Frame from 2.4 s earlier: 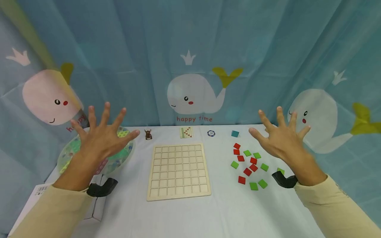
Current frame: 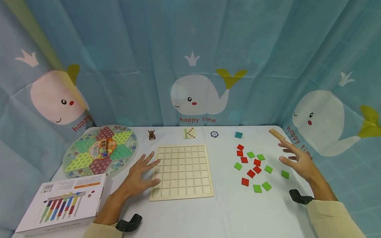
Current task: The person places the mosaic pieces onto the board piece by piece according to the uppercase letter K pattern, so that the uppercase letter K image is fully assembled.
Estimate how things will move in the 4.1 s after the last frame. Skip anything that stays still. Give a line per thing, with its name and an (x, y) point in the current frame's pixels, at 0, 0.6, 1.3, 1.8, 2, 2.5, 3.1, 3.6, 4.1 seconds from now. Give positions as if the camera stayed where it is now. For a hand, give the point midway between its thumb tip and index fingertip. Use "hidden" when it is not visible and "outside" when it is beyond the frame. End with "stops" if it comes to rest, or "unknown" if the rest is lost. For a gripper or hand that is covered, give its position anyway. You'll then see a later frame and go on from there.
green square mosaic tile: (285, 175) (285, 175) (285, 174) (286, 169) (284, 164) (264, 152) (230, 142) (203, 138) (183, 140)
left hand: (155, 171) (155, 186) stops
right hand: (278, 150) (283, 158) (282, 174) (285, 170) (282, 165) (264, 155) (229, 145) (200, 140) (179, 142)

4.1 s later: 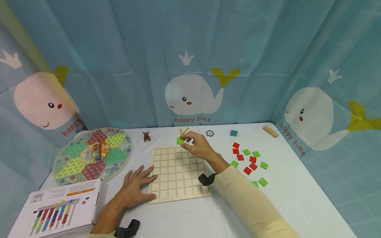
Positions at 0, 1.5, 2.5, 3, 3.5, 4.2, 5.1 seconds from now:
green square mosaic tile: (180, 141) (165, 151) stops
green square mosaic tile: (263, 182) (263, 182) (263, 182) (263, 182) (263, 182) (263, 180) (254, 161)
right hand: (176, 142) (161, 143) (228, 150) (255, 166) (262, 178) (262, 183) (253, 164)

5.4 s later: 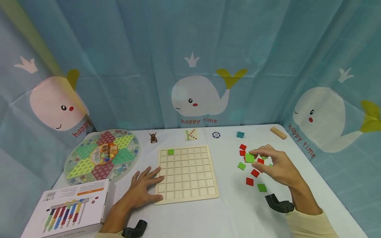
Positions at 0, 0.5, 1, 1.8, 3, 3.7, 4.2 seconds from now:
green square mosaic tile: (249, 158) (219, 153) (192, 151) (173, 157) stops
right hand: (249, 161) (217, 154) (188, 152) (168, 156) (184, 154) (233, 168) (255, 180)

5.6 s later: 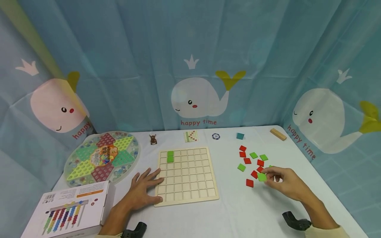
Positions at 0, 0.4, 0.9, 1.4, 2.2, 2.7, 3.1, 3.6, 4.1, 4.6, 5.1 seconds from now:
green square mosaic tile: (262, 177) (254, 171) (239, 165) (215, 161) (179, 160) (170, 164) stops
right hand: (261, 180) (253, 174) (238, 168) (214, 163) (175, 162) (167, 165) (166, 166) (183, 160) (212, 163) (234, 164) (241, 166)

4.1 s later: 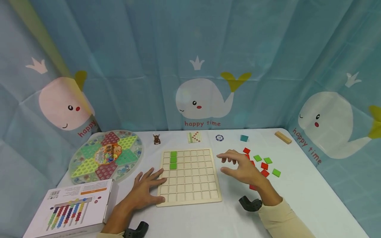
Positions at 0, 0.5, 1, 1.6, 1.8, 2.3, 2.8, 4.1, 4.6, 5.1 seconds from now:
green square mosaic tile: (245, 170) (245, 170) (245, 170) (246, 168) (248, 165) (240, 161) (219, 159) (174, 171) stops
right hand: (216, 165) (238, 166) (245, 169) (245, 171) (247, 167) (239, 164) (218, 162) (170, 173) (170, 174) (184, 164)

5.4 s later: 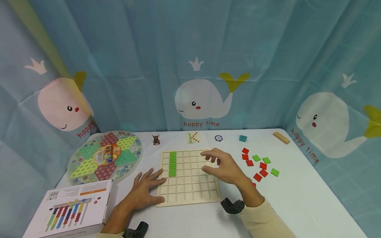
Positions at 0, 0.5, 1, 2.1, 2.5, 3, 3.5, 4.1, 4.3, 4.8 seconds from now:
green square mosaic tile: (275, 173) (275, 173) hidden (275, 171) (277, 168) (265, 158) (236, 159) (203, 163) (190, 166) (175, 175)
right hand: (197, 163) (225, 166) (251, 164) (276, 175) (277, 171) (265, 161) (235, 162) (199, 165) (187, 169) (171, 177)

